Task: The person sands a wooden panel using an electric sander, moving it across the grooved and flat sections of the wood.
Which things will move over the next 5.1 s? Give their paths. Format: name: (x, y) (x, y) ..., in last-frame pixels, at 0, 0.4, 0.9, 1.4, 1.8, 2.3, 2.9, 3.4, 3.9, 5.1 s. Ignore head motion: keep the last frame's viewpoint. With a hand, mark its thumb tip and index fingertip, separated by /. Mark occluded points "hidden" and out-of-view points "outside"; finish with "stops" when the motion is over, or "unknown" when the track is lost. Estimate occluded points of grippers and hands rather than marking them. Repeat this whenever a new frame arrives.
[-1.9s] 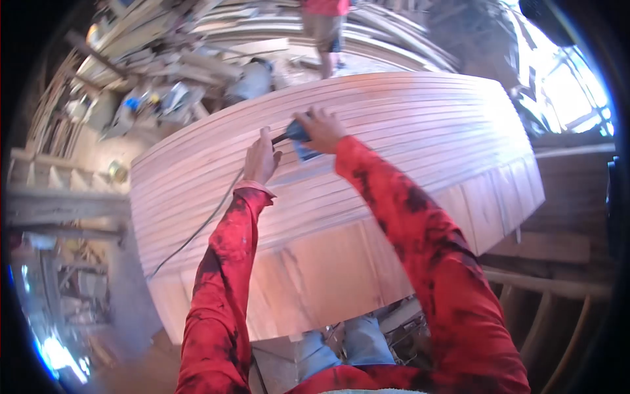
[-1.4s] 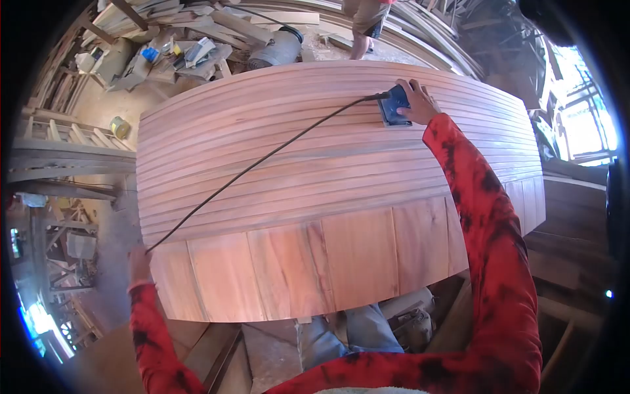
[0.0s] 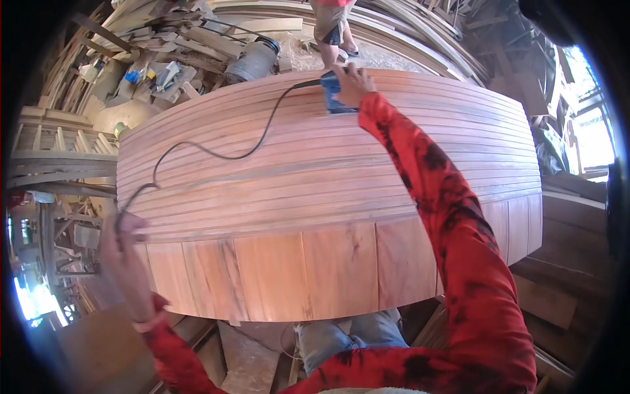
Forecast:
blue electric palm sander: (336, 93) (399, 91) (418, 91) (385, 86) (339, 83) (275, 92) (240, 101) (334, 88) (412, 94) (319, 79)
black power cord: (192, 145) (211, 166) (211, 164) (207, 164) (200, 173) (207, 189) (208, 195) (203, 184) (206, 176) (210, 177)
left hand: (121, 221)/(133, 221) (220, 237)/(219, 239) (209, 260)/(200, 262) (210, 254)/(199, 265) stops
right hand: (336, 97)/(332, 67) (401, 95)/(399, 67) (422, 94)/(420, 68) (388, 90)/(384, 61) (342, 89)/(334, 60) (275, 94)/(268, 68) (240, 105)/(231, 79) (336, 92)/(328, 65) (418, 98)/(414, 69) (321, 83)/(311, 55)

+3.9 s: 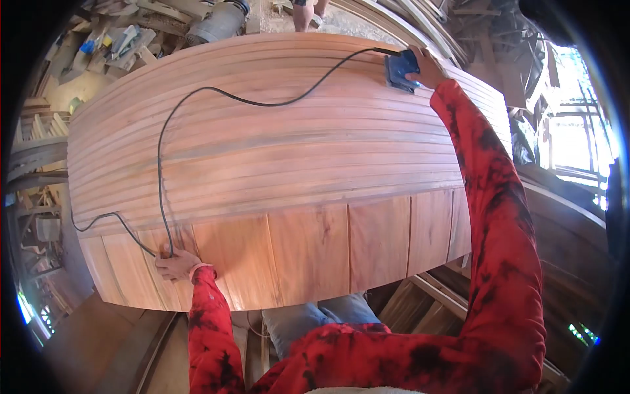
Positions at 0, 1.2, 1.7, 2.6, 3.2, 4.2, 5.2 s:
blue electric palm sander: (401, 70) (297, 42) (225, 44) (190, 52) (302, 35) (397, 44) (316, 27)
black power cord: (159, 153) (159, 155) (163, 165) (164, 171) (161, 151) (210, 164) (188, 171)
left hand: (165, 243)/(159, 256) (164, 246)/(157, 257) (161, 246)/(157, 256) (162, 245)/(158, 255) (186, 219)/(174, 217) (162, 294)/(156, 292) (173, 276)/(174, 285)
right hand: (406, 75)/(408, 45) (299, 46)/(293, 14) (227, 50)/(222, 21) (195, 53)/(185, 30) (308, 42)/(298, 8) (403, 48)/(398, 20) (323, 32)/(312, 1)

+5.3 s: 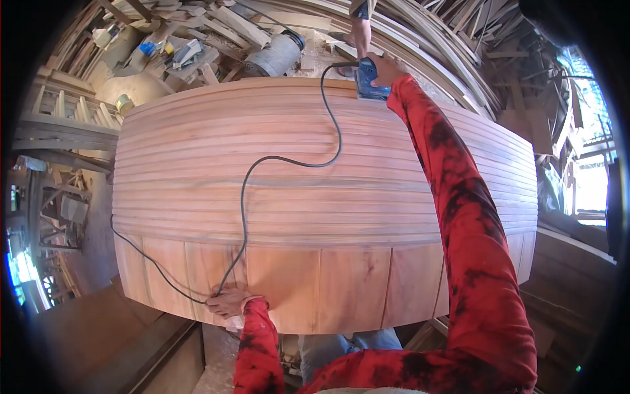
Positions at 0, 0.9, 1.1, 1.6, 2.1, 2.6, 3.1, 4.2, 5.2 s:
blue electric palm sander: (368, 79) (276, 71) (256, 74) (278, 72) (375, 79) (444, 102) (482, 125) (456, 127) (496, 143)
black power cord: (243, 195) (212, 196) (206, 196) (186, 186) (210, 164) (269, 169) (350, 193) (334, 205) (303, 178)
left hand: (215, 290)/(213, 299) (214, 290)/(210, 297) (213, 289)/(209, 297) (217, 290)/(213, 296) (230, 290)/(226, 296) (231, 291)/(226, 292) (256, 297)/(248, 294) (248, 355)/(242, 345) (448, 173)/(436, 172)
right hand: (373, 85)/(365, 53) (277, 77)/(273, 49) (256, 78)/(255, 51) (280, 72)/(283, 49) (378, 84)/(379, 59) (445, 105)/(446, 81) (484, 129)/(486, 105) (458, 134)/(455, 104) (503, 149)/(503, 125)

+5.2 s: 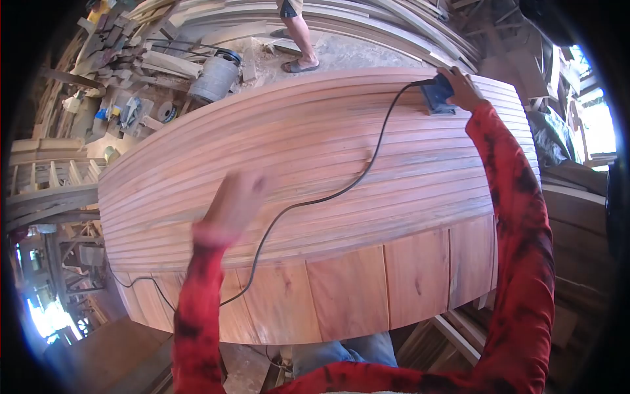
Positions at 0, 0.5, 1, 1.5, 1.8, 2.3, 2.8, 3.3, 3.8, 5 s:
blue electric palm sander: (437, 95) (457, 96) (436, 78) (364, 65) (307, 77) (315, 115) (320, 125) (243, 142) (179, 168) (291, 133)
black power cord: (278, 217) (278, 217) (278, 217) (278, 217) (278, 217) (182, 273) (174, 284) (142, 293) (125, 293) (170, 326)
left hand: (276, 179)/(269, 180) (379, 101)/(353, 86) (251, 151)/(234, 136) (247, 150)/(230, 136) (237, 157)/(228, 145) (191, 268)/(190, 268) (165, 327)/(161, 324) (138, 343)/(137, 341) (131, 347)/(130, 345) (168, 363)/(165, 356)
right hand: (450, 99)/(437, 67) (464, 101)/(459, 70) (441, 79)/(435, 51) (366, 66)/(357, 38) (308, 81)/(296, 53) (321, 118)/(305, 84) (330, 131)/(312, 94) (251, 144)/(227, 114) (182, 167)/(162, 143) (299, 130)/(274, 102)

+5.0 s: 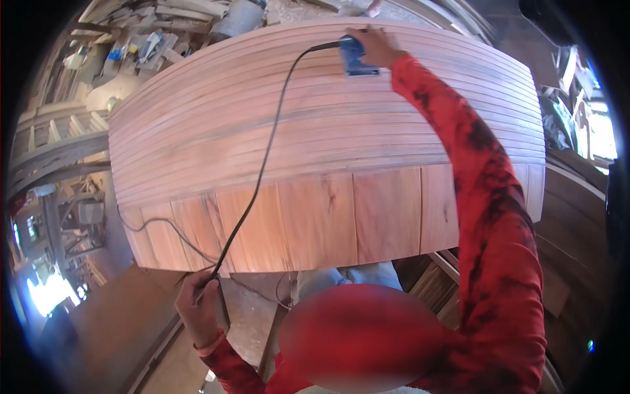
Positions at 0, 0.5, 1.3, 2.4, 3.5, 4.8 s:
blue electric palm sander: (355, 56) (431, 81) (343, 100) (203, 134) (124, 163) (116, 264)
black power cord: (246, 212) (313, 235) (250, 249) (191, 243) (163, 229) hidden
left hand: (212, 283)/(208, 276) (278, 311)/(269, 303) (201, 337)/(193, 333) (168, 351)/(171, 353) (155, 334)/(158, 336) (121, 269)/(104, 260)
right hand: (362, 55)/(344, 28) (446, 84)/(431, 53) (360, 99)/(337, 68) (208, 129)/(188, 112) (123, 163)/(115, 149) (122, 262)/(114, 262)

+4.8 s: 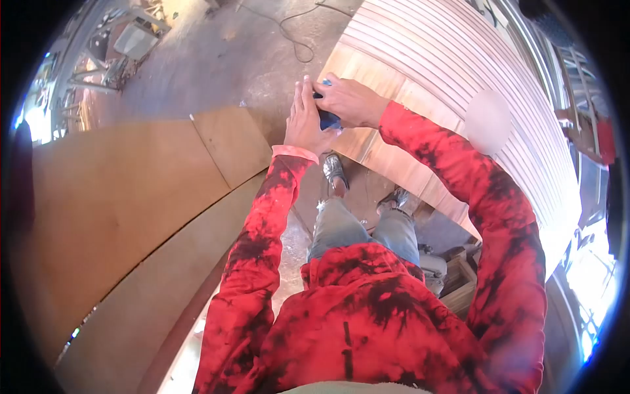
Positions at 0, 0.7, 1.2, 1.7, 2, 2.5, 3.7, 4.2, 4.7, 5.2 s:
blue electric palm sander: (326, 110) (343, 87) (352, 54) (328, 86) (324, 118) (325, 107) (315, 123) (332, 120) (359, 70) (347, 73)
black power cord: hidden (283, 125) (296, 157) (306, 180) (310, 178) (293, 185) (343, 171) (366, 201) (366, 191) (318, 145)
left hand: (336, 127)/(302, 79) (349, 99)/(332, 68) (355, 56)/(333, 28) (334, 93)/(309, 64) (331, 127)/(302, 97) (330, 116)/(303, 87) (319, 128)/(293, 98) (337, 127)/(312, 95) (369, 74)/(342, 42) (351, 79)/(328, 42)
right hand: (336, 115)/(312, 101) (413, 194)/(415, 180) (287, 169)/(306, 149) (258, 192)/(257, 180) (269, 188)/(279, 165) (281, 213)/(286, 212) (343, 209)/(340, 213) (380, 229)/(379, 235) (375, 253)/(378, 254) (436, 279)/(433, 278)

